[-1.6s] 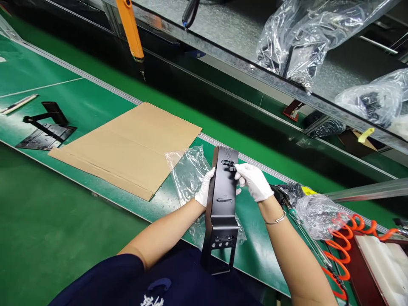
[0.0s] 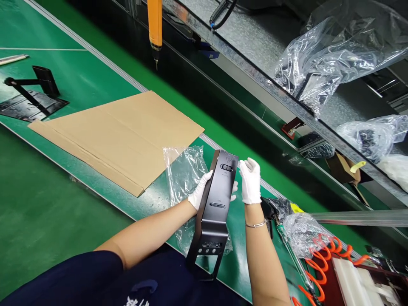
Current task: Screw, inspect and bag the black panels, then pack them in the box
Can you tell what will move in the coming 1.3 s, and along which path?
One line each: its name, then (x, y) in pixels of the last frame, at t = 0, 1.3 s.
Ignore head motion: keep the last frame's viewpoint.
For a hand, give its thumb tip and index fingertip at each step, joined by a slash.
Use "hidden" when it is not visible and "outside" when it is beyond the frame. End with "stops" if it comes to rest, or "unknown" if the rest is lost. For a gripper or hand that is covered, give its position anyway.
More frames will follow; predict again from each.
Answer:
left hand: (214, 170)/(232, 175) (218, 176)/(225, 181)
right hand: (238, 160)/(243, 159) (228, 162)/(223, 164)

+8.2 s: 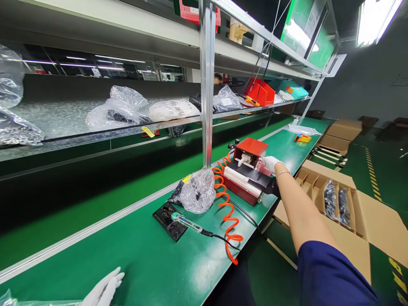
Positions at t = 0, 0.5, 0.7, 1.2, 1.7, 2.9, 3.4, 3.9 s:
long black plastic panel: hidden (269, 184) (269, 184) (269, 184) (269, 184) hidden (316, 194) (201, 204)

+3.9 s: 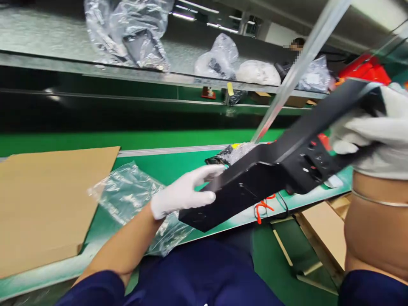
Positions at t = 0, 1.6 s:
long black plastic panel: (280, 162) (59, 134)
left hand: (218, 200)/(220, 182) (96, 164)/(80, 155)
right hand: (341, 110)/(321, 112) (140, 200)/(162, 180)

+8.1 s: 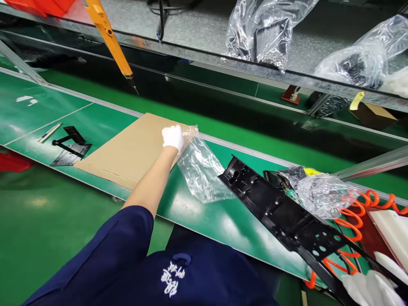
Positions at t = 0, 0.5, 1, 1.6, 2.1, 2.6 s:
long black plastic panel: hidden hidden hidden (226, 179) (233, 172) (221, 179)
clear plastic bag: (203, 168) (201, 151) (190, 154) (215, 174) (230, 169) (219, 177)
left hand: (188, 139)/(182, 137) (208, 164)/(206, 165) (205, 173)/(204, 175) (263, 217)/(259, 217) (263, 236)/(261, 234) (243, 222)/(239, 223)

